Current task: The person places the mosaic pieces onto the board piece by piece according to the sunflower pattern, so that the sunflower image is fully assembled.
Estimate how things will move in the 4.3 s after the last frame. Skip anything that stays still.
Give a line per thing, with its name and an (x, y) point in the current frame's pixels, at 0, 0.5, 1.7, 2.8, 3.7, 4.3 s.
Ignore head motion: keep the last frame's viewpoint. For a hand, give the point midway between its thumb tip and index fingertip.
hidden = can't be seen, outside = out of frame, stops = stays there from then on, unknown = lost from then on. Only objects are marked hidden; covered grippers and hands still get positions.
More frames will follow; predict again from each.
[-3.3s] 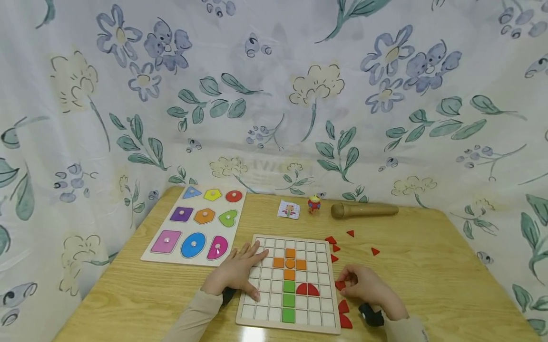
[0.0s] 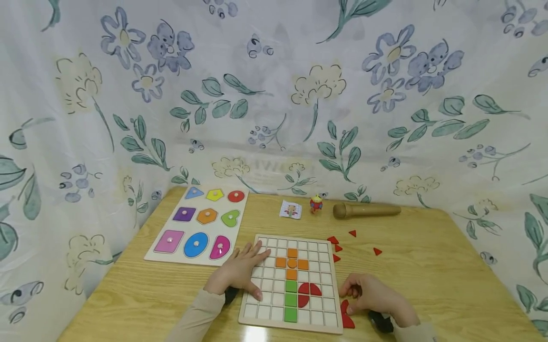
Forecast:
red quarter-circle mosaic piece: (345, 307) (344, 276) (280, 292) (268, 285) stops
red quarter-circle mosaic piece: (333, 239) (333, 239) (333, 239) (333, 239) (334, 242) (320, 259)
right hand: (338, 302) (337, 277) (270, 288) (304, 252) (330, 243) (317, 258)

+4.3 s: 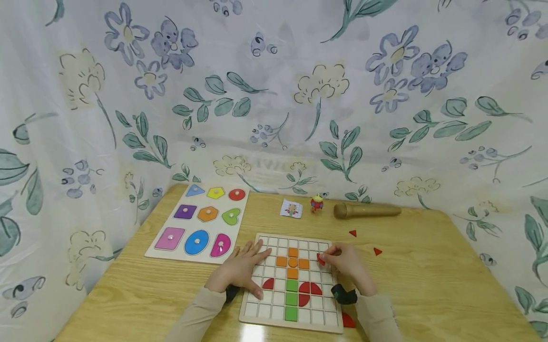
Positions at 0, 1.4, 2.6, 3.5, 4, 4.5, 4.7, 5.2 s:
red quarter-circle mosaic piece: (321, 258) (280, 297) stops
red quarter-circle mosaic piece: (348, 321) hidden (349, 316) (295, 277) (279, 284) stops
right hand: (318, 257) (281, 289) (341, 317) (288, 272) (271, 283) (276, 275) (293, 257) (339, 251)

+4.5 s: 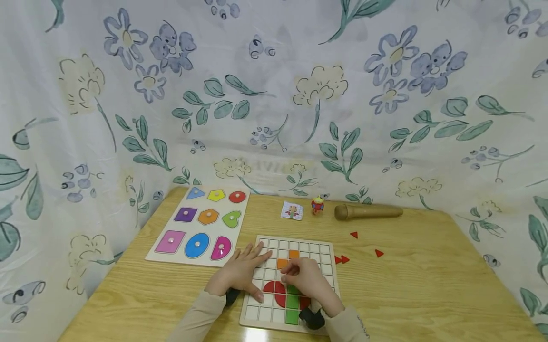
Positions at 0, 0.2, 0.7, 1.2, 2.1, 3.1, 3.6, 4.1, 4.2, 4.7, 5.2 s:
small red triangle mosaic piece: (344, 259) (344, 259) (344, 259) (348, 256) (304, 254) stops
small red triangle mosaic piece: (337, 260) (337, 260) (337, 260) (337, 260) (337, 260) (337, 260) (339, 260) (339, 261) (336, 262) (306, 275) (304, 275)
right hand: (276, 277) (294, 259) (340, 253) (340, 260) (298, 254) (333, 256) (334, 263) (334, 262) (331, 264) (303, 277) (302, 273)

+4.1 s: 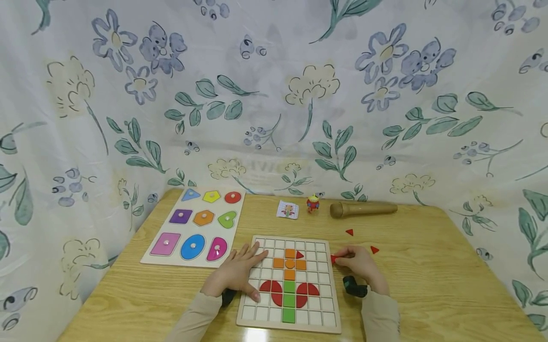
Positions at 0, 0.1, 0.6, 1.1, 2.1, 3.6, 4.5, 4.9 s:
small red triangle mosaic piece: (334, 258) (331, 260) (302, 274) stops
small red triangle mosaic piece: (374, 250) (374, 250) (374, 250) (374, 250) (373, 248) (285, 242) (279, 253) (279, 254)
right hand: (329, 260) (326, 262) (299, 275) (298, 272) (369, 251) (280, 243) (272, 253) (272, 252)

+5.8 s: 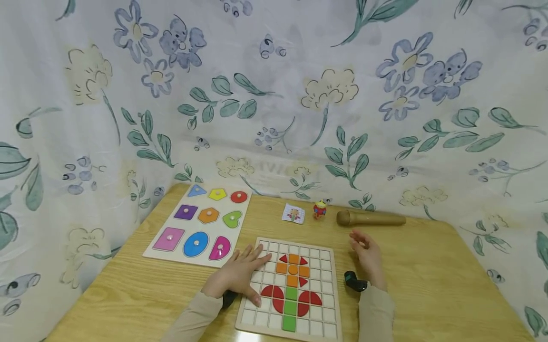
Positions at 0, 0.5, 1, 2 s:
small red triangle mosaic piece: (355, 241) (355, 241) (354, 244) (334, 252)
right hand: (346, 236) (357, 236) (350, 241) (326, 250)

